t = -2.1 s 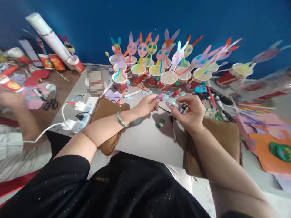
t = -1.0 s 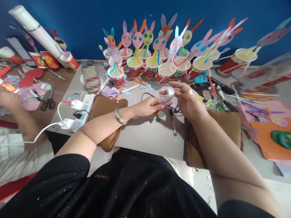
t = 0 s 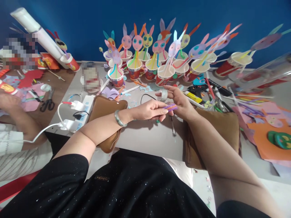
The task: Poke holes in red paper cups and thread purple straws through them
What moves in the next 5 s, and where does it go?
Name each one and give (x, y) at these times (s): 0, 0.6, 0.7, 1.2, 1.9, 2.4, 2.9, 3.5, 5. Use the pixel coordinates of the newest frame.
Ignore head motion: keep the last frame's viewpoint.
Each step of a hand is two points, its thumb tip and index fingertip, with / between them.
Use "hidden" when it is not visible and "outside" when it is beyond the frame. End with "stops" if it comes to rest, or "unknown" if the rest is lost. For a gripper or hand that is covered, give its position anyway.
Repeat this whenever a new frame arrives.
bundle of purple and orange straws: (170, 108) (170, 105) (168, 104) (161, 95) (160, 92) (159, 91) (159, 96) (156, 97) (149, 97)
left hand: (174, 110)/(173, 116) (171, 109)/(170, 113) (169, 107)/(165, 113) (164, 97)/(161, 102) (162, 94)/(162, 93) (162, 94)/(163, 90) (159, 99)/(161, 96) (162, 95)/(159, 98) (158, 93)/(154, 99)
right hand: (164, 105)/(163, 87) (161, 104)/(161, 90) (161, 104)/(160, 90) (162, 98)/(162, 90) (166, 97)/(165, 90) (163, 99)/(162, 91) (161, 100)/(161, 93) (158, 102)/(159, 95) (167, 99)/(166, 90)

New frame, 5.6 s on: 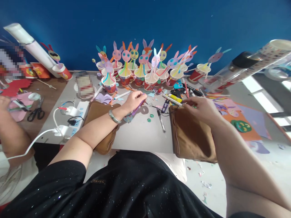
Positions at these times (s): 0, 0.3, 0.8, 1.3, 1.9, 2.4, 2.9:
bundle of purple and orange straws: (137, 108) (138, 108) (143, 109) (143, 107) (140, 104) stops
roll of clear tape: (150, 101) (152, 103) (156, 101) (157, 97) (152, 94) stops
small purple-handled snips: (165, 107) (165, 107) (165, 107) (165, 107) (166, 102) (166, 99) (170, 100)
left hand: (147, 95)/(145, 99) (148, 95)/(147, 100) (150, 96)/(149, 99) (150, 93)/(150, 97) (145, 88)/(144, 92) stops
right hand: (181, 104)/(183, 103) (150, 107)/(156, 104) (158, 106)/(159, 101) (159, 103)/(161, 98) (162, 105)/(166, 103) (162, 103)/(165, 98) (163, 101)/(168, 104)

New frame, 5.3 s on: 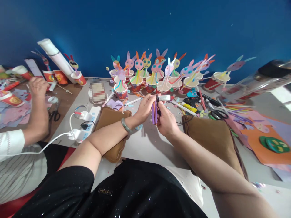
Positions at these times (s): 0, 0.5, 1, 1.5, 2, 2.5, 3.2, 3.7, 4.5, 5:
bundle of purple and orange straws: (154, 113) (155, 113) (155, 114) (156, 114) (158, 117) stops
small purple-handled snips: (158, 105) (159, 106) (161, 107) (178, 102) (176, 98) (180, 96) (180, 96) (178, 97) (184, 96) (200, 99)
right hand: (158, 97)/(157, 109) (158, 98)/(156, 108) (161, 98)/(160, 112) (164, 103)/(175, 101) (163, 100)/(172, 98) (168, 97)/(170, 99) (165, 97)/(175, 104) (165, 96)/(171, 104) (167, 98)/(174, 100) (199, 92)/(200, 95)

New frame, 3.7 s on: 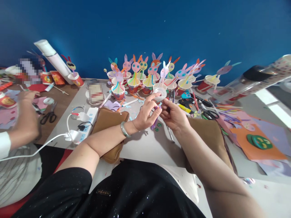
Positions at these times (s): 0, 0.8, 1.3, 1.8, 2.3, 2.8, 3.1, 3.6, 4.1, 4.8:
roll of clear tape: (160, 94) (161, 94) (160, 93) (163, 102) (163, 105) hidden hidden hidden hidden hidden
small purple-handled snips: (173, 98) (178, 97) (193, 100) (196, 107) (177, 110) (196, 106) (196, 107) hidden hidden hidden
left hand: (161, 110)/(157, 111) (162, 116)/(161, 115) (162, 111)/(158, 112) (159, 100)/(160, 103) (163, 104)/(164, 108) (162, 104)/(161, 110) (163, 104)/(159, 110) (163, 102)/(156, 107) (162, 100)/(158, 109) (164, 103)/(159, 115)
right hand: (160, 98)/(167, 105) (163, 99)/(169, 101) (192, 94)/(192, 97) (184, 109)/(187, 106) (167, 115)/(168, 111) (191, 109)/(192, 107) (191, 110)/(196, 107) (165, 108)/(166, 105) (161, 103)/(160, 104) (162, 106)/(156, 104)

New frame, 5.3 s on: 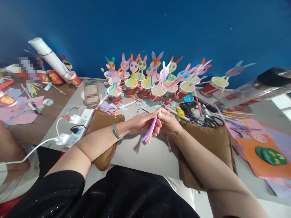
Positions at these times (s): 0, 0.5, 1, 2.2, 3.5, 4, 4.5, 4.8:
bundle of purple and orange straws: (151, 130) (150, 129) (148, 124) (144, 127) (150, 116) (149, 118) stops
left hand: (159, 111)/(157, 127) (158, 110)/(156, 127) (157, 108)/(152, 124) (162, 115)/(157, 125) (149, 99)/(154, 109) (148, 95)/(155, 108) (154, 104)/(151, 109) (155, 104)/(151, 109)
right hand: (157, 113)/(157, 117) (158, 113)/(157, 116) (157, 112)/(153, 111) (159, 119)/(158, 119) (147, 116)/(151, 119) (147, 119)/(151, 122) (147, 118)/(150, 119) (146, 118)/(149, 119)

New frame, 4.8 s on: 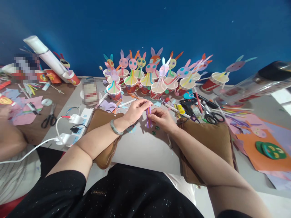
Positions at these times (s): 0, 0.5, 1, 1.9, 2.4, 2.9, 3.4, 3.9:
bundle of purple and orange straws: (149, 116) (149, 113) (149, 115) (150, 114) (150, 113) (152, 112) (152, 110) (153, 109)
left hand: (155, 101)/(151, 107) (146, 94)/(152, 98) (152, 105)/(152, 108) (154, 103)/(152, 106) (156, 105)/(151, 107) (154, 102)/(152, 105) stops
right hand: (147, 115)/(149, 117) (148, 113)/(150, 115) (147, 116)/(150, 118) (148, 114)/(150, 116) (149, 113)/(150, 116) (150, 112)/(152, 114) (150, 111)/(154, 114) (150, 110)/(155, 114)

